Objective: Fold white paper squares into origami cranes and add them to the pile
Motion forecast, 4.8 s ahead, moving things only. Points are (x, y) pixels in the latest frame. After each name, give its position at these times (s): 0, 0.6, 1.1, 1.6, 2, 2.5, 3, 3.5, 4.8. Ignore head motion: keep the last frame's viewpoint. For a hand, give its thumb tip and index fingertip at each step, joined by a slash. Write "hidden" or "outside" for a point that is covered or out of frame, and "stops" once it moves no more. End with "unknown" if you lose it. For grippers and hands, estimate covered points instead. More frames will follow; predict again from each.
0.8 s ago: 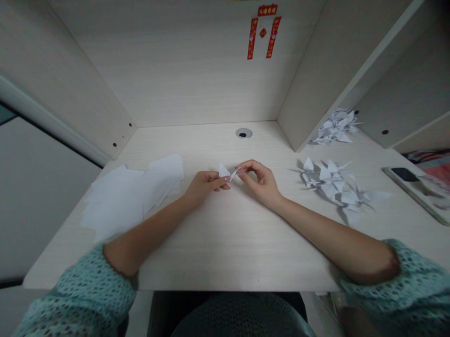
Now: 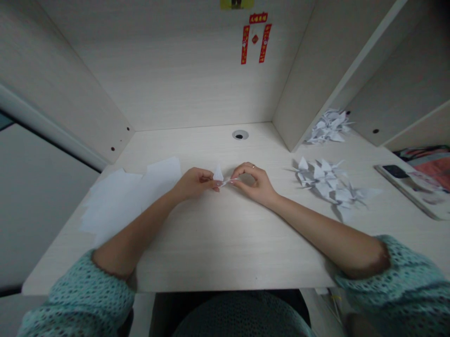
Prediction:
left hand: (224, 184)/(219, 189) (221, 182)/(217, 189) (222, 181)/(218, 186) (224, 176)/(224, 181) (224, 176)/(225, 182) (223, 177)/(220, 183) stops
right hand: (230, 182)/(234, 181) (231, 182)/(232, 181) (231, 181)/(231, 180) (234, 177)/(233, 177) (234, 177)/(232, 177) (232, 174)/(232, 175) stops

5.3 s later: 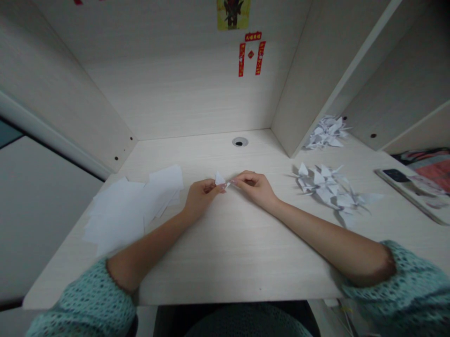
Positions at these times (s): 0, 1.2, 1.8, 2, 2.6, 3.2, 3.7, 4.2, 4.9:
left hand: (226, 186)/(224, 191) (228, 188)/(226, 192) (224, 186)/(223, 182) (223, 183)/(223, 182) (223, 182)/(224, 181) (218, 178)/(218, 179) (223, 185)/(224, 184) (222, 184)/(223, 185) (219, 182)/(222, 184)
right hand: (233, 181)/(232, 184) (230, 186)/(229, 185) (228, 190)/(234, 190) (227, 191)/(231, 189) (226, 190)/(228, 191) (228, 187)/(231, 191) (228, 188)/(229, 190) (227, 189)/(228, 191) (227, 192)/(226, 193)

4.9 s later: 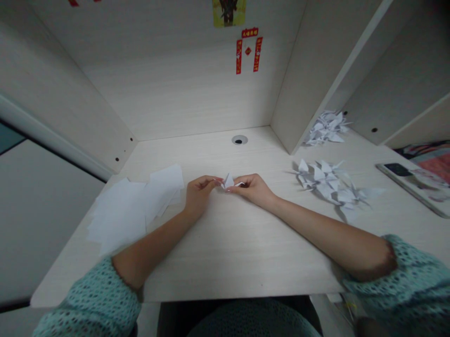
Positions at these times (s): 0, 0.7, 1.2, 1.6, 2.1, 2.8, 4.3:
left hand: (219, 181)/(222, 182) (218, 180)/(221, 182) (220, 181)/(222, 182) (218, 178)/(221, 180) (223, 180)/(223, 177) (226, 185)/(223, 190) (230, 187)/(227, 187)
right hand: (227, 190)/(227, 191) (228, 186)/(228, 188) (228, 185)/(229, 188) (231, 180)/(228, 186) (232, 178)/(231, 179) (236, 174)/(234, 186) (232, 180)/(237, 185)

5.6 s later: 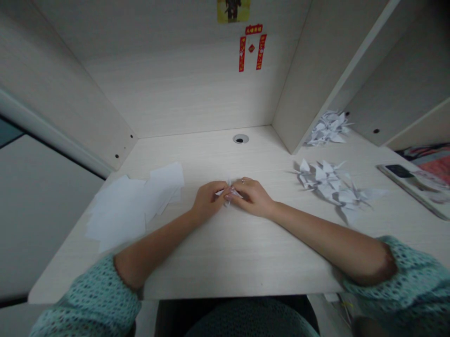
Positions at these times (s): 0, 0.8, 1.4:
left hand: (231, 189)/(224, 200) (226, 182)/(224, 194) (223, 180)/(219, 191)
right hand: (226, 197)/(232, 200) (229, 185)/(234, 196) (235, 181)/(238, 197)

